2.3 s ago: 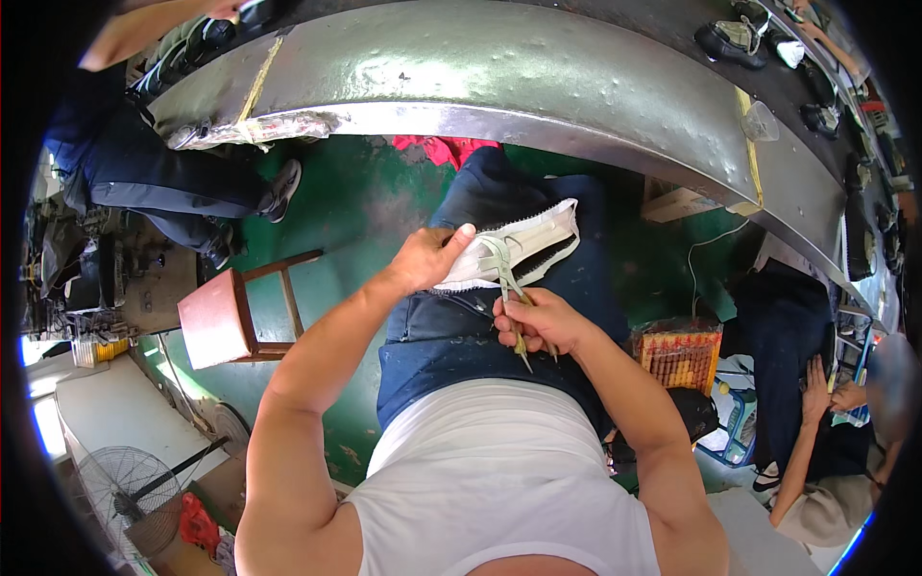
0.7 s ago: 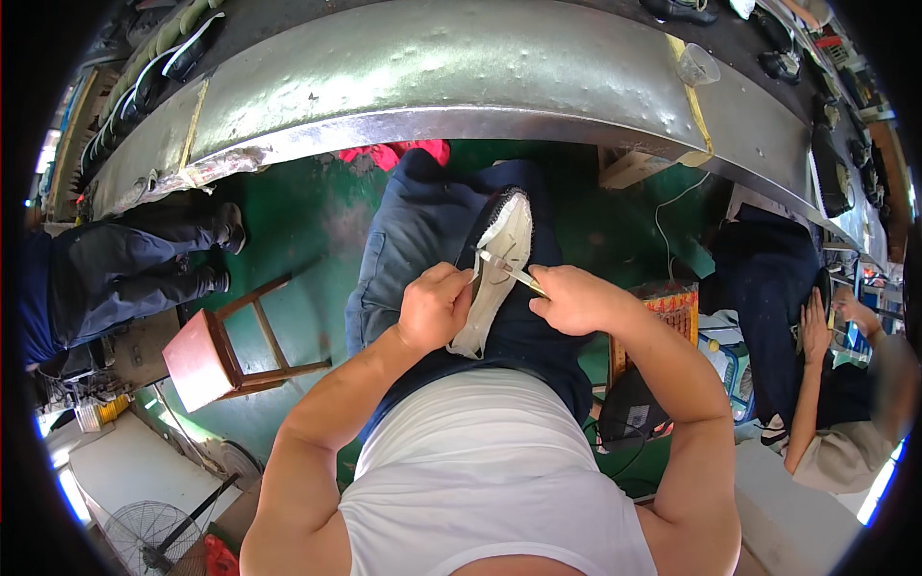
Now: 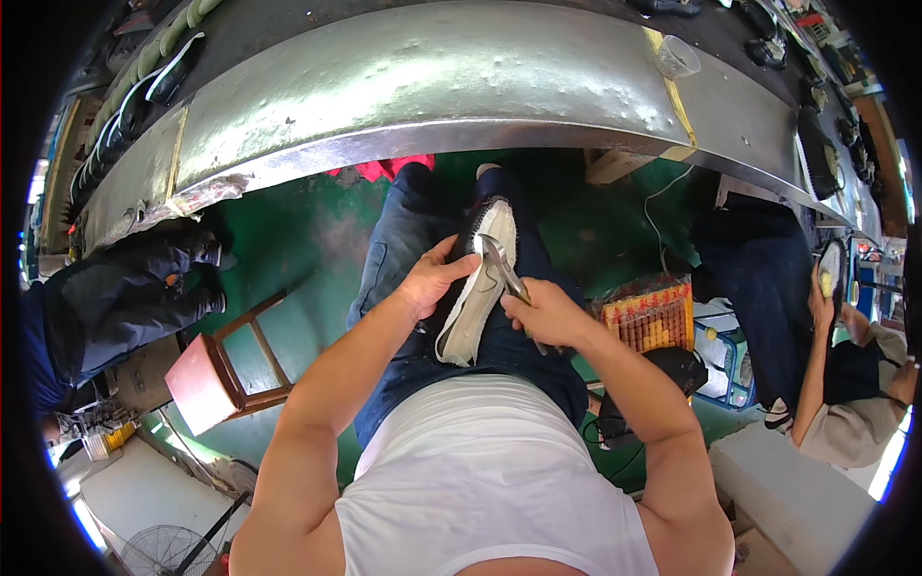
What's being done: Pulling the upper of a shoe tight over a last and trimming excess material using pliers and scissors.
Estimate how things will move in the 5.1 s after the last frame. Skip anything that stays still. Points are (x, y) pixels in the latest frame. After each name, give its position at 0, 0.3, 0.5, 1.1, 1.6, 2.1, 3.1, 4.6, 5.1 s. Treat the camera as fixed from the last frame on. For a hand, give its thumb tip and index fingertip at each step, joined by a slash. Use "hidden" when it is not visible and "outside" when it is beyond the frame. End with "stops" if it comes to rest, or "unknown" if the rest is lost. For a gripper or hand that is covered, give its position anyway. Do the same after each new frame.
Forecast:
metal lasting pliers: (509, 279) (518, 288) (536, 267) (502, 303) (514, 321) (503, 341) (529, 325) (628, 93) (640, 132)
black shoe on a last: (475, 282) (478, 285) (479, 284) (475, 284) (483, 286) (482, 284) (481, 282) outside outside
left hand: (479, 256)/(477, 238) (487, 252)/(478, 240) (494, 252)/(475, 243) (492, 250)/(477, 245) (486, 285)/(468, 247) (477, 301)/(451, 252) (472, 333)/(441, 281) outside outside
right hand: (504, 303)/(517, 307) (524, 302)/(516, 317) (537, 275)/(535, 298) (513, 321)/(522, 312) (528, 344)/(538, 336) (525, 357)/(534, 347) (540, 364)/(554, 363) (627, 109)/(651, 90) (635, 141)/(659, 116)

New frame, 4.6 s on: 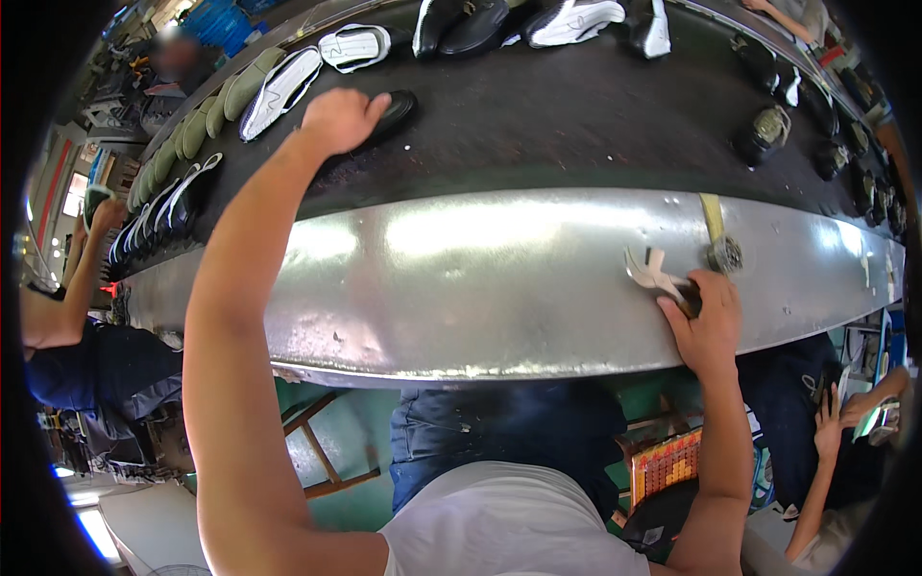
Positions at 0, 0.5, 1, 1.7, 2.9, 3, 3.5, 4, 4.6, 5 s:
metal lasting pliers: (667, 282) (673, 327) (682, 321) (664, 298) (646, 278) (646, 270) (617, 420) (544, 472) (523, 447) (532, 461)
black shoe on a last: (360, 48) (360, 48) (360, 48) (360, 48) (207, 153) (195, 299) (512, 465) (500, 466) (486, 464) (492, 459)
black shoe on a last: (281, 94) (281, 94) (302, 85) (238, 276) (236, 291) stops
left hand: (388, 106)/(358, 115) (342, 66)/(341, 17) (297, 86)/(264, 64) (210, 294)/(188, 268) (179, 170)/(218, 152) (166, 319)/(208, 273) (542, 465)/(534, 406) (504, 454)/(497, 398) (474, 434)/(480, 401) (487, 429)/(486, 393)
right hand: (664, 302)/(691, 278) (668, 336)/(696, 308) (672, 329)/(703, 307) (670, 314)/(695, 285) (652, 303)/(680, 279) (653, 295)/(679, 272) (604, 456)/(607, 438) (544, 504)/(542, 488) (527, 471)/(533, 453) (539, 488)/(543, 475)

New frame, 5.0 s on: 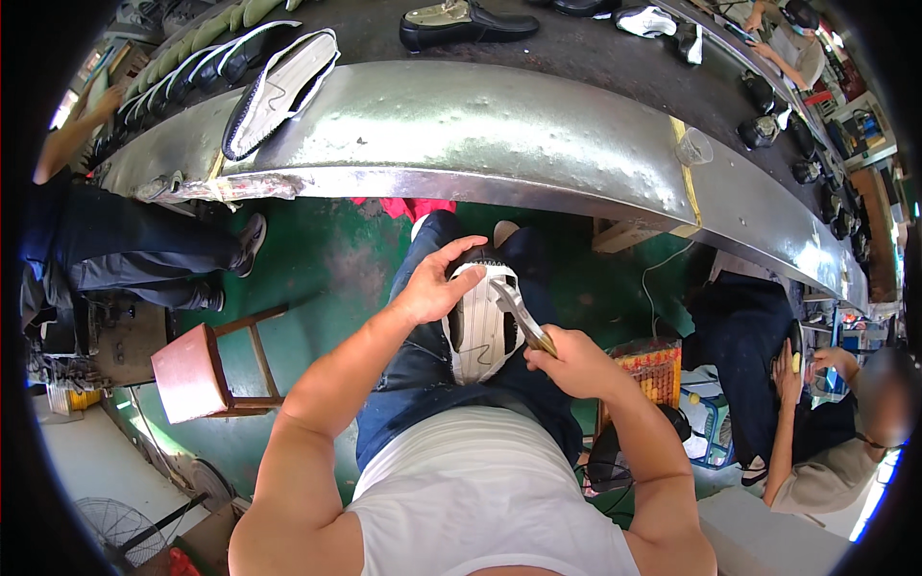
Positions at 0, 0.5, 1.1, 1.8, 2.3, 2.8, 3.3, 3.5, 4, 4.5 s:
metal lasting pliers: (524, 318) (544, 294) (524, 350) (519, 320) (540, 295) (512, 288) (553, 325) (578, 323) (530, 347) (513, 342)
black shoe on a last: (481, 315) (494, 315) (508, 314) (503, 311) (498, 304) (500, 306) (508, 307) (506, 291) (505, 320) (496, 320)
left hand: (483, 275)/(486, 242) (472, 316)/(475, 301) (480, 367)/(463, 308) (467, 312)/(465, 292) (487, 321)/(491, 282) (480, 325)/(455, 289) (463, 359)/(473, 288) (496, 313)/(489, 218) (471, 342)/(475, 317) (473, 314)/(485, 297)
right hand: (530, 349)/(532, 340) (517, 329)/(528, 323) (549, 374)/(544, 350) (548, 338)/(541, 310) (547, 325)/(556, 321) (520, 307)/(535, 308) (551, 345)/(547, 346) (569, 343)/(562, 344) (545, 376)/(544, 359) (527, 363)/(531, 355)

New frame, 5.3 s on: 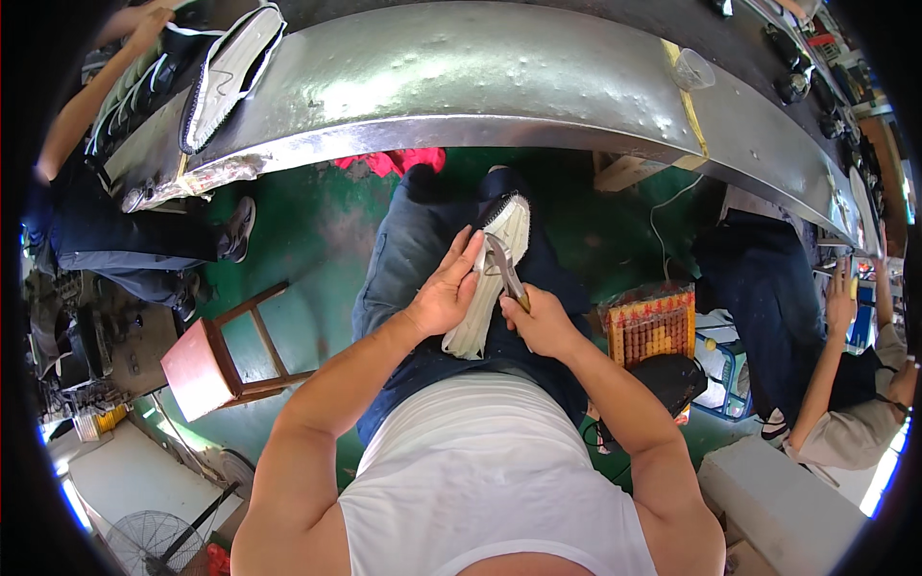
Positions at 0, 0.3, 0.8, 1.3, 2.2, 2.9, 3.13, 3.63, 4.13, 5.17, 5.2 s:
metal lasting pliers: (509, 274) (546, 276) (513, 262) (496, 309) (550, 271) (544, 263) (551, 263) (506, 274) (502, 262) (469, 243) (469, 245)
black shoe on a last: (486, 274) (490, 276) (495, 277) (492, 272) outside outside stops
black shoe on a last: (230, 78) (230, 78) (230, 78) (230, 78) (230, 78) (225, 88) (196, 134) (456, 265) (454, 267) (446, 268) (445, 268)
left hand: (471, 274)/(478, 231) (476, 275)/(495, 244) (485, 284)/(454, 240) (474, 323)/(454, 268) outside (256, 30)/(253, 1) (170, 127)/(153, 62) (444, 227)/(441, 187) (433, 226)/(433, 194) (417, 227)/(413, 197) (417, 226)/(414, 197)
right hand: (503, 300)/(506, 303) (547, 295)/(542, 310) (518, 285)/(533, 287) (508, 327)/(525, 318) (554, 280)/(539, 296) (549, 270)/(537, 291) (545, 278)/(540, 288) (516, 318)/(508, 304) (504, 297)/(499, 287) (475, 267)/(488, 258) (476, 263)/(488, 253)

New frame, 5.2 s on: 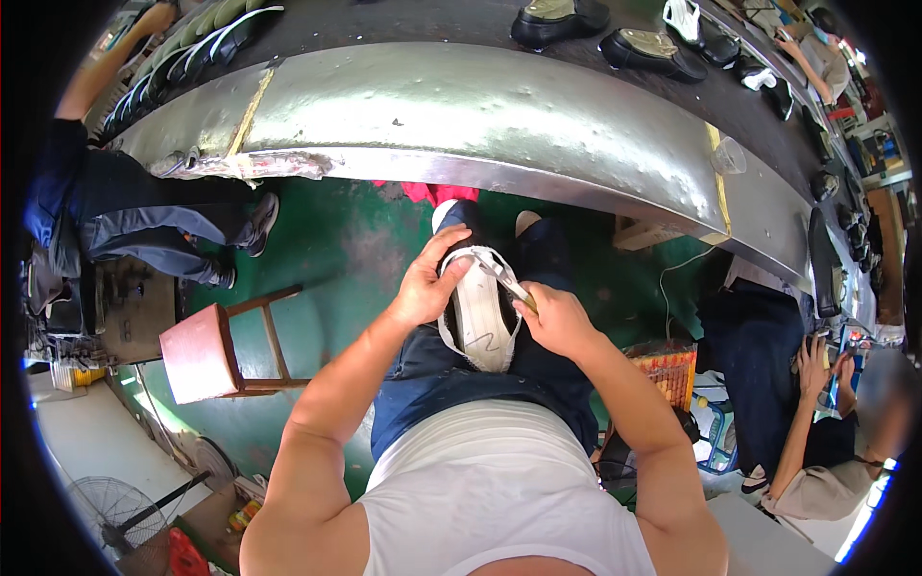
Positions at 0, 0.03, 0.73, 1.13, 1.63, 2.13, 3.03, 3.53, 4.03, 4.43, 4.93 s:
metal lasting pliers: (511, 285) (511, 286) (534, 281) (557, 308) (538, 340) (541, 322) (540, 259) (539, 289) (570, 311) (584, 323) (542, 331)
black shoe on a last: (480, 304) (479, 304) (476, 302) (503, 300) (522, 307) (513, 301) (518, 302) (515, 306) (521, 291) (503, 296) (513, 317)
left hand: (465, 262)/(465, 233) (465, 262)/(465, 233) (457, 326)/(456, 297) (477, 333)/(501, 298) (503, 355)/(503, 299) (482, 291)/(481, 285) (518, 310)/(521, 267) (490, 320)/(470, 298) (491, 346)/(487, 278) (556, 245)/(538, 224) (497, 331)/(500, 326)
right hand: (515, 308)/(526, 301) (516, 304)/(527, 296) (505, 313)/(530, 310) (540, 340)/(545, 334) (563, 360)/(558, 328) (558, 346)/(559, 324) (547, 276)/(563, 276) (546, 308)/(551, 313) (569, 329)/(562, 339) (576, 345)/(573, 342) (558, 357)/(563, 344)

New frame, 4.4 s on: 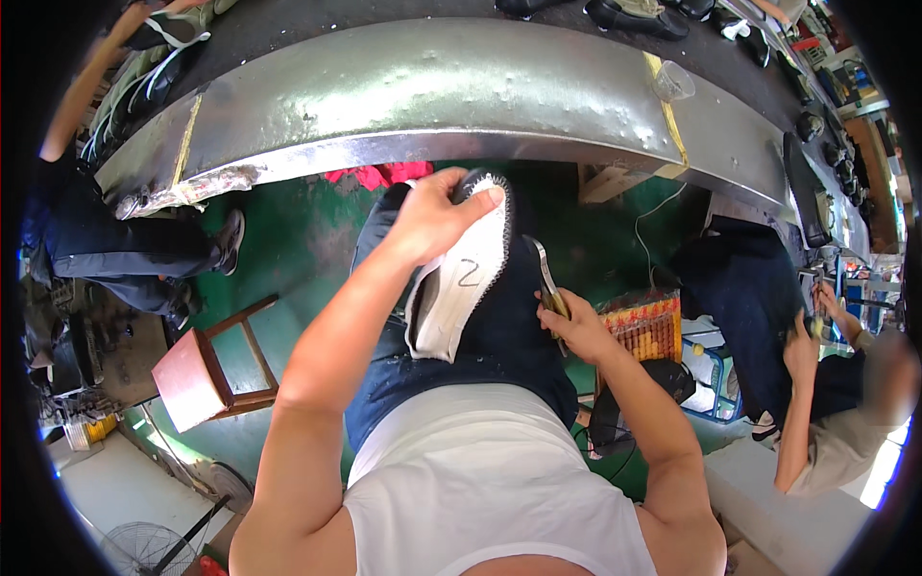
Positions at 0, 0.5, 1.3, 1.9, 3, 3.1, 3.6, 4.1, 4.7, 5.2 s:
metal lasting pliers: (549, 284) (502, 297) (509, 291) (503, 250) (487, 325) (520, 297) (559, 245) (526, 273) (530, 257) (629, 252)
black shoe on a last: (527, 4) (527, 4) (527, 4) (527, 4) (527, 4) (527, 4) (527, 4) (527, 4) outside (481, 239)
black shoe on a last: (461, 266) (478, 287) (478, 282) (479, 285) (478, 281) (467, 288) (369, 134) outside outside outside
left hand: (496, 204)/(478, 187) (453, 304)/(456, 297) (475, 296)/(452, 244) (479, 289)/(490, 254) (463, 334)/(443, 270) (447, 324)/(440, 277) (291, 147)/(374, 141) outside outside (353, 223)/(426, 214)
right hand: (542, 308)/(540, 305) (522, 323)/(527, 309) (511, 328)/(512, 326) (513, 266)/(532, 267) (500, 343)/(517, 338) (524, 322)/(526, 328) (554, 271)/(551, 274) (523, 286)/(529, 294) (524, 273)/(528, 285) (602, 268)/(599, 254)

